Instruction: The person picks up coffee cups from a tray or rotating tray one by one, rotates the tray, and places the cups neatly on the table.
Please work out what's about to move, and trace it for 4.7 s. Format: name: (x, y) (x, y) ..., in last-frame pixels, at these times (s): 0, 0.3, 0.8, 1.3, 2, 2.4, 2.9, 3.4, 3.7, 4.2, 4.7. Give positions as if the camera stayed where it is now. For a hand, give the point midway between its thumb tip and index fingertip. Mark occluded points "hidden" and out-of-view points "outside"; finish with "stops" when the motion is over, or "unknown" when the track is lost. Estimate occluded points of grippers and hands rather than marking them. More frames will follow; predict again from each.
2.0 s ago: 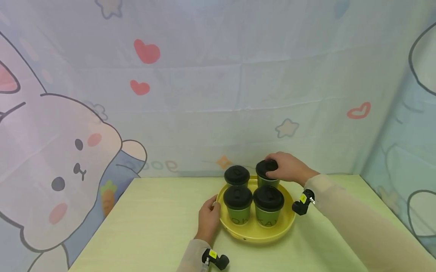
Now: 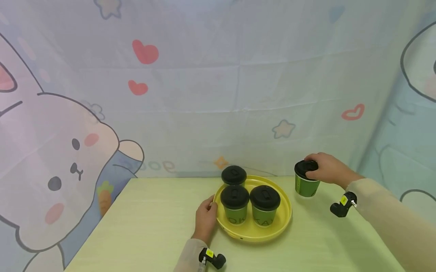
green coffee cup with black lid: (307, 178) (319, 181) (337, 184) (349, 185) (357, 188) stops
right hand: (298, 166) (310, 167) (326, 170) (337, 170) (346, 173) (347, 175) (346, 174) (345, 170) (336, 162) (307, 161) (294, 173)

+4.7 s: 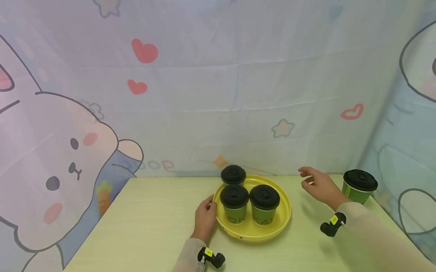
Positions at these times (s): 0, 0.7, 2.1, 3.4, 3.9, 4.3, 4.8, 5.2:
left hand: (214, 194) (214, 194) (214, 194) (261, 217) (267, 223) (267, 229) (263, 229) (258, 230)
right hand: (294, 173) (285, 192) (282, 197) stops

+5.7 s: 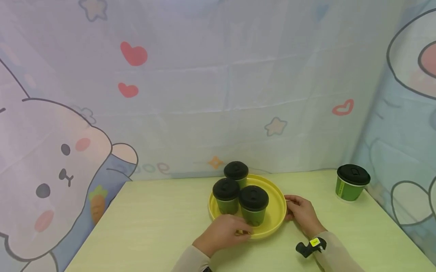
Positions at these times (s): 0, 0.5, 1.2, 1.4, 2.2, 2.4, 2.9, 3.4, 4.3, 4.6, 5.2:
green coffee cup with black lid: (236, 175) (238, 174) (239, 174) (239, 174) (239, 174) (239, 174) (242, 174) (246, 175) (252, 177) stops
green coffee cup with black lid: (227, 196) (226, 195) (226, 195) (226, 195) (226, 195) (226, 195) (226, 192) (226, 190) (228, 183) stops
green coffee cup with black lid: (253, 206) (251, 206) (251, 207) (251, 207) (251, 207) (251, 207) (248, 207) (245, 206) (239, 206) stops
left hand: (248, 229) (244, 230) (248, 230) (257, 229) (262, 228) (262, 229) (257, 229) (250, 231) (239, 231) (238, 231) (254, 228)

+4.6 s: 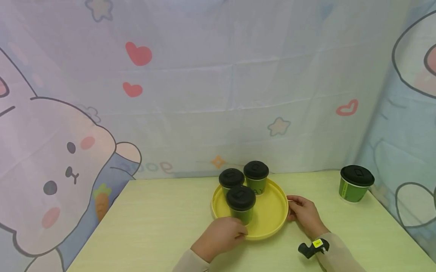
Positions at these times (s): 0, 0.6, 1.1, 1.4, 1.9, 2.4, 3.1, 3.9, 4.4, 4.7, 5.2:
green coffee cup with black lid: (256, 178) (255, 177) (255, 177) (255, 177) (260, 179) (262, 180) (266, 183) (268, 184) stops
green coffee cup with black lid: (231, 182) (231, 182) (231, 182) (231, 182) (234, 178) (235, 176) (238, 176) (240, 177) stops
green coffee cup with black lid: (241, 206) (241, 205) (241, 205) (241, 205) (238, 203) (235, 201) (233, 200) stops
left hand: (240, 231) (256, 228) (266, 227) (266, 230) (261, 230) (252, 231) (243, 231) (254, 225) (262, 226) (261, 230) (255, 231)

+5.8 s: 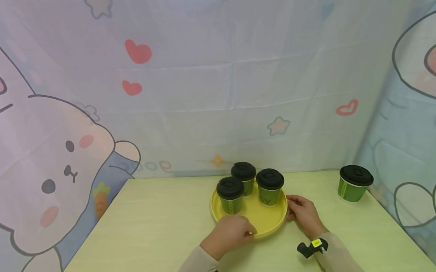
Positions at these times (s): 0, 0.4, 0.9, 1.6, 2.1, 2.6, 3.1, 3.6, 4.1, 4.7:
green coffee cup with black lid: (270, 187) (270, 187) (270, 187) (270, 187) (270, 187) (270, 187) (270, 187) (269, 187) (270, 187) (288, 172)
left hand: (250, 231) (230, 216) (206, 190) (211, 191) stops
right hand: (280, 194) (281, 194) (280, 195) (281, 195) (280, 194) (284, 182) (267, 163) (258, 168) (256, 174) (276, 160)

